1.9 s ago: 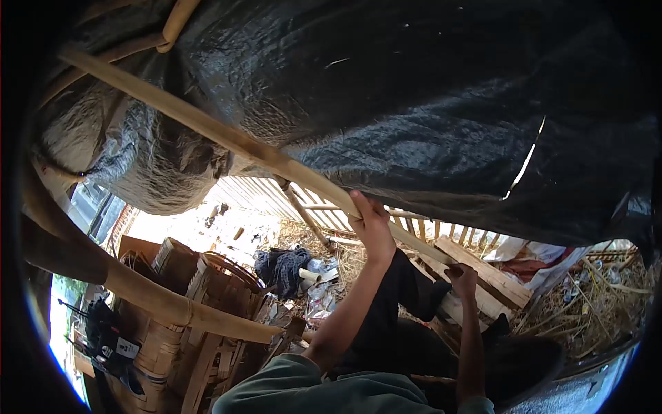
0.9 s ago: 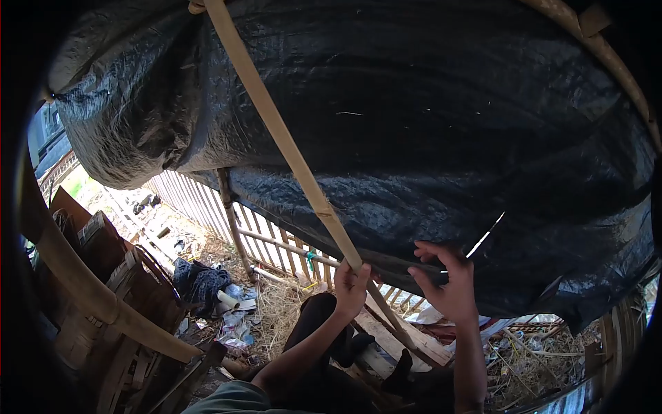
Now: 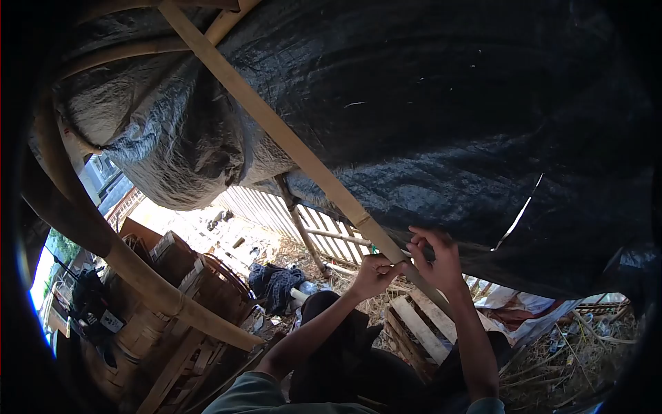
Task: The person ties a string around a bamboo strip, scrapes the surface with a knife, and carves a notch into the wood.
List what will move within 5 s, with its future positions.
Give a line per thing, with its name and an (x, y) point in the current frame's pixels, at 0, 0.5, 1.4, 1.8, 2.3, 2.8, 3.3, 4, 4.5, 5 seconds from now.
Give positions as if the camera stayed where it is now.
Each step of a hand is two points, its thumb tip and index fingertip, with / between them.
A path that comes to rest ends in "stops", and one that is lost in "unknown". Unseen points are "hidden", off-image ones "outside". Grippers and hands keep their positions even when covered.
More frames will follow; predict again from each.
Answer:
long flat bamboo strip: (378, 236) (369, 247) (369, 236) (362, 239) (345, 243) (350, 242) (358, 244) (359, 243) (359, 238) (364, 241)
left hand: (400, 266)/(402, 264) (397, 280)/(400, 275) (366, 238)/(371, 232) (362, 237)/(365, 232) (343, 243)/(347, 234) (349, 242)/(352, 235) (357, 245)/(360, 238) (358, 244)/(358, 236) (356, 242)/(349, 224) (361, 246)/(359, 229)
right hand: (415, 247)/(414, 229) (371, 235)/(367, 223) (380, 231)/(379, 227) (371, 233)/(369, 230) (354, 236)/(353, 234) (358, 238)/(359, 237) (367, 240)/(369, 239) (370, 240)/(371, 239) (374, 247)/(374, 238) (368, 251)/(370, 234)

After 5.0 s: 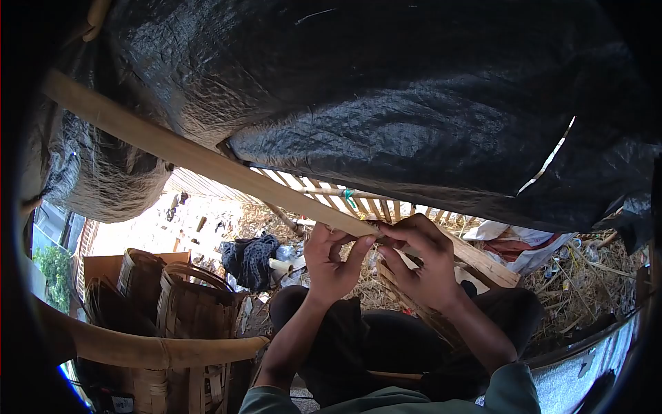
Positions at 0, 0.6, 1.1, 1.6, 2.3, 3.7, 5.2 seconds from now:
long flat bamboo strip: (372, 234) (379, 242) (379, 244) (377, 248) (404, 229) (400, 237) (402, 226)
left hand: (367, 240)/(359, 216) (376, 246)/(364, 226) (381, 252)/(364, 243) (362, 248)/(354, 235) (399, 259)/(399, 235) (392, 246)/(388, 236) (405, 240)/(409, 222)
right hand: (383, 249)/(384, 226) (395, 243)/(401, 244) (396, 239)/(401, 243) (396, 238)/(401, 248) (414, 218)/(415, 227) (419, 233)/(422, 237) (420, 245)/(423, 247)

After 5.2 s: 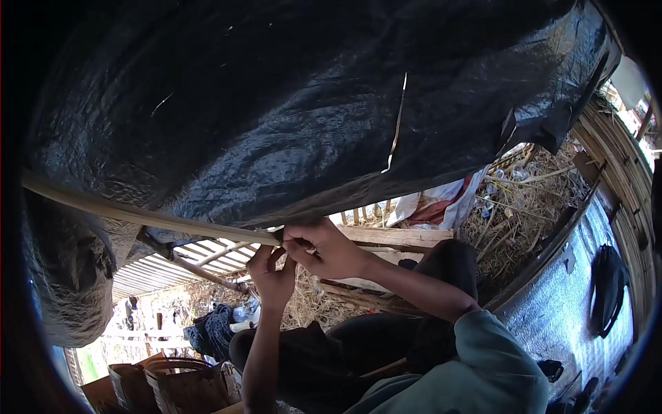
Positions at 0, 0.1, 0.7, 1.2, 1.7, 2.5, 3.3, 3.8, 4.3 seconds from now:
long flat bamboo strip: (277, 239) (279, 229) (249, 209) (250, 214) (228, 227) (240, 210) (228, 218) (226, 213) (215, 217)
left hand: (292, 250)/(286, 234) (292, 242)/(290, 227) (236, 214)/(232, 197) (234, 226)/(219, 218) (165, 233)/(156, 220) (185, 219)/(195, 218) (167, 214)/(169, 222) (156, 222)/(150, 212) (148, 220)/(150, 213)
right hand: (291, 247)/(295, 247) (292, 239)/(298, 237) (311, 250)/(301, 214) (304, 238)/(301, 221) (295, 245)/(289, 228) (306, 234)/(299, 216) (302, 238)/(296, 221) stops

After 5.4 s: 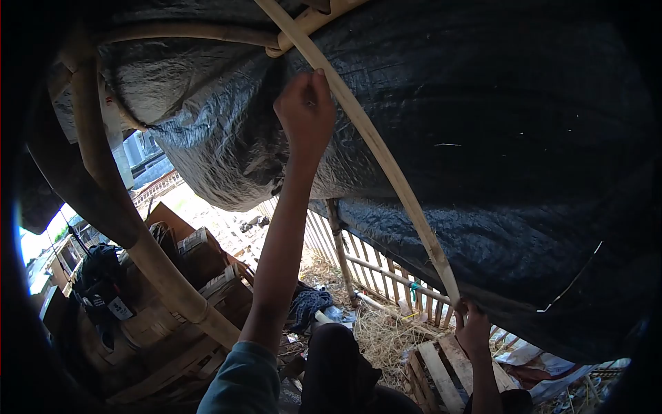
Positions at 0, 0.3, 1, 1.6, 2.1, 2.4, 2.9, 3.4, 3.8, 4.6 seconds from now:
long flat bamboo strip: (432, 248) (437, 253) (466, 250) (471, 281) (451, 302) (427, 315) (393, 304) (407, 290) (407, 284) (410, 266)
left hand: (320, 76)/(319, 89) (321, 74)/(323, 79) (411, 105)/(406, 87) (355, 86)/(367, 60) (447, 269)/(444, 287) (385, 256)/(388, 276) (335, 235)/(337, 242) (362, 259)/(365, 263) (366, 252)/(371, 253) (324, 239)/(338, 239)
right hand: (457, 314)/(465, 299) (460, 315)/(467, 300) (476, 313)/(482, 300) (466, 304)/(475, 284) (440, 318)/(449, 297) (434, 346)/(446, 322) (413, 327)/(411, 319) (456, 322)/(459, 309) (482, 321)/(484, 313) (472, 335)/(475, 335)

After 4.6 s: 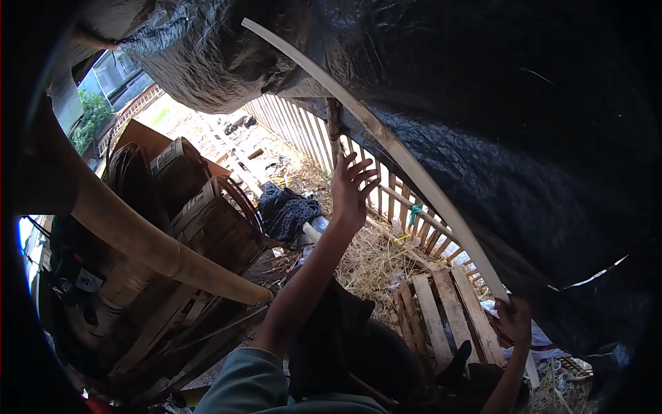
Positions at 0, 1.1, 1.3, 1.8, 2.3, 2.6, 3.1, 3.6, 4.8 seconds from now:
long flat bamboo strip: (440, 202) (413, 225) (412, 220) (410, 228) (410, 225) (407, 222) (404, 225) (415, 216) (416, 221)
left hand: (340, 155)/(357, 155) (339, 155)/(344, 166) (334, 153)/(342, 165) (337, 158)/(346, 162) (354, 160)/(352, 168) (338, 158)/(349, 164) (328, 154)/(342, 160) (348, 149)/(349, 143) (357, 157)/(354, 155)
right hand: (497, 303)/(498, 302) (464, 311)/(474, 310) (467, 309)/(476, 312) (464, 310)/(475, 314) (464, 309)/(476, 315) (461, 311)/(470, 312) (455, 312)/(456, 316) (462, 310)/(463, 318) (459, 310)/(463, 315)

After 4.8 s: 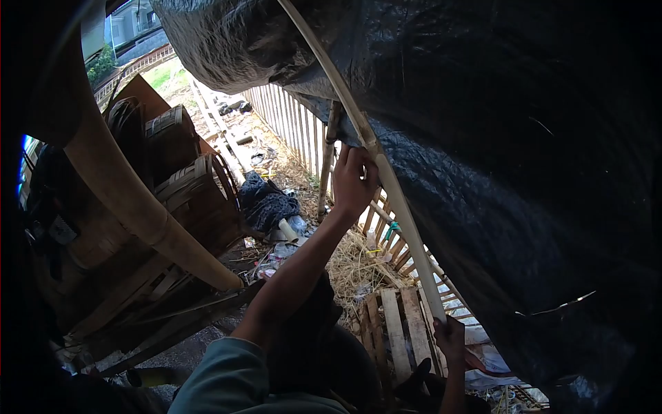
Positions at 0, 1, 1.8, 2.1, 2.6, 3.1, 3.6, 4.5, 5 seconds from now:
long flat bamboo strip: (411, 232) (421, 221) (404, 215) (410, 223) (419, 221) (444, 265) (444, 311) (414, 258) (422, 287)
left hand: (370, 162)/(368, 160) (364, 156)/(363, 169) (359, 156)/(365, 169) (356, 161)/(363, 173) (363, 164)/(368, 163) (381, 205)/(392, 182) (383, 178)/(381, 199) (385, 170)/(399, 206) (391, 170)/(398, 207)
right hand: (434, 322)/(437, 328) (442, 316)/(449, 324) (441, 312)/(448, 316) (450, 312)/(458, 309) (460, 315)/(465, 315) (472, 320)/(489, 313) (442, 327)/(454, 316) (443, 316)/(439, 314) (430, 314)/(432, 313)

